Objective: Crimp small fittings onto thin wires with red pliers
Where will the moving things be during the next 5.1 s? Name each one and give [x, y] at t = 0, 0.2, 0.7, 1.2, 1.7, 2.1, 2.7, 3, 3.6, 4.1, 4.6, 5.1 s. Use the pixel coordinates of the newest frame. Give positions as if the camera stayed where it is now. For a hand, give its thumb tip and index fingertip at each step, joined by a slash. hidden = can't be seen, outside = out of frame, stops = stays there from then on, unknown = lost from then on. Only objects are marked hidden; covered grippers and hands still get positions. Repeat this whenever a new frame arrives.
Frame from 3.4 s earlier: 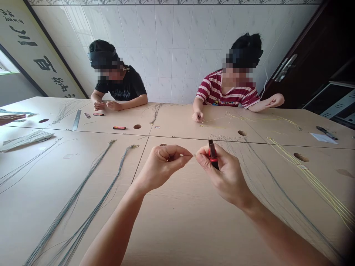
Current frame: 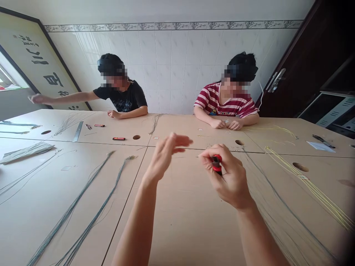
red-handled pliers: [217, 163] [229, 155] [211, 161] [217, 161] [211, 161] [225, 157] [229, 160] [231, 158] [220, 162] [222, 157] [224, 163] [223, 164]
single thin wire: [191, 154] [203, 151] [184, 150] [193, 153] [187, 154] [197, 150] [205, 151] [206, 153] [195, 152] [201, 150] [204, 156] [203, 161]
left hand: [175, 132]/[189, 140] [200, 151]/[206, 176] [128, 127]/[148, 135] [186, 134]/[202, 142] [158, 134]/[187, 134] [171, 143]/[199, 136] [198, 147]/[207, 163] [206, 160]/[204, 179] [168, 130]/[188, 145] [185, 144]/[205, 153] [202, 146]/[200, 163] [200, 161]/[201, 169]
right hand: [205, 160]/[204, 162] [213, 151]/[215, 154] [202, 158]/[202, 161] [205, 157]/[206, 161] [206, 161]/[204, 163] [212, 152]/[214, 157] [211, 156]/[214, 163] [213, 153]/[216, 160] [209, 157]/[209, 161] [212, 154]/[213, 157] [208, 158]/[211, 163] [206, 161]/[210, 166]

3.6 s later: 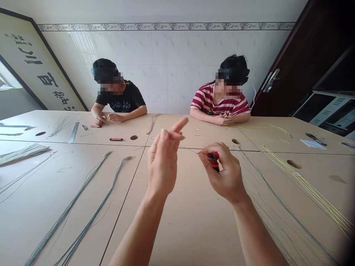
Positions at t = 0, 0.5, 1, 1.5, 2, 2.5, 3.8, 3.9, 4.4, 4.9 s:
red-handled pliers: [214, 160] [216, 156] [218, 162] [217, 163] [213, 164] [209, 163] [205, 161] [205, 161] stops
single thin wire: [190, 151] [195, 150] [198, 155] [198, 160] [196, 159] [193, 157] [189, 152] [188, 152] [188, 152] [185, 153]
left hand: [162, 130]/[181, 144] [179, 144]/[198, 152] [196, 145]/[194, 162] [194, 160]/[196, 168] [193, 159]/[191, 165] [190, 156]/[189, 162] [183, 155]/[180, 159] [183, 155]/[180, 159] [182, 157]/[181, 160] [180, 156]/[177, 163]
right hand: [204, 156]/[204, 160] [207, 153]/[207, 156] [202, 157]/[205, 162] [200, 160]/[204, 165] [201, 161]/[202, 164] [200, 159]/[200, 163] [203, 162]/[207, 167] [203, 162]/[206, 167] [205, 163]/[207, 166] [203, 160]/[208, 164]

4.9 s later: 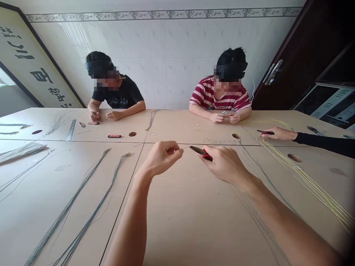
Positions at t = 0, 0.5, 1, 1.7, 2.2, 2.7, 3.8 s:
red-handled pliers: [204, 154] [196, 158] [194, 167] [194, 166] [194, 167] [205, 162] [180, 166]
single thin wire: [185, 149] hidden hidden hidden hidden hidden [168, 162]
left hand: [179, 152]/[176, 159] [171, 136]/[168, 141] [179, 143]/[173, 148] [178, 144]/[171, 150] [178, 145]/[171, 150] [153, 144]/[147, 148] [158, 136]/[153, 145]
right hand: [203, 155]/[208, 160] [190, 161]/[199, 167] [195, 167]/[199, 171] [193, 167]/[199, 172] [192, 168]/[198, 173] [202, 163]/[211, 169] [165, 163]/[173, 169]

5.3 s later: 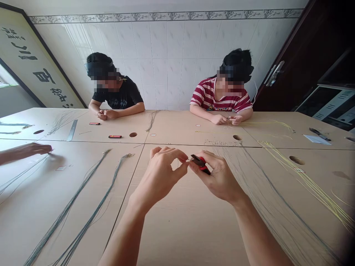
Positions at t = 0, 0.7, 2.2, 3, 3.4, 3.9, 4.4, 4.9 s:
red-handled pliers: [201, 164] [201, 165] [201, 163] [204, 162] [209, 161] stops
single thin wire: [187, 161] [188, 161] [187, 161] [187, 162] [185, 172] stops
left hand: [187, 162]/[187, 165] [185, 161]/[190, 167] [184, 160]/[187, 161] [185, 159]/[187, 163] [190, 158]/[191, 164] [188, 157]/[190, 164] stops

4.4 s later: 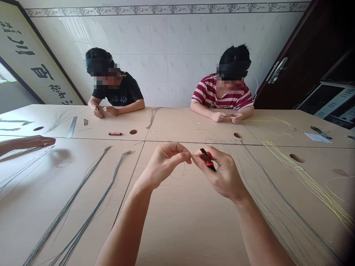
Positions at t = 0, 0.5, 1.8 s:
red-handled pliers: [207, 160] [207, 158] [213, 144]
single thin wire: [184, 169] [184, 169] [195, 156]
left hand: [189, 154]/[190, 161] [189, 152]/[190, 161] [190, 144]/[189, 148]
right hand: [195, 158]/[196, 164] [195, 157]/[197, 165] [205, 144]/[213, 150]

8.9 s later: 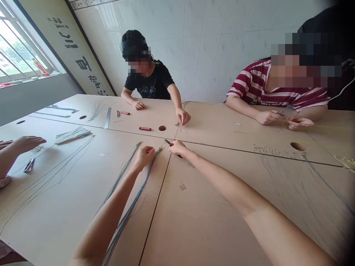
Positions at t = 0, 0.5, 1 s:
left hand: [156, 149]/[154, 150] [155, 166]/[154, 159] [157, 147]/[156, 147]

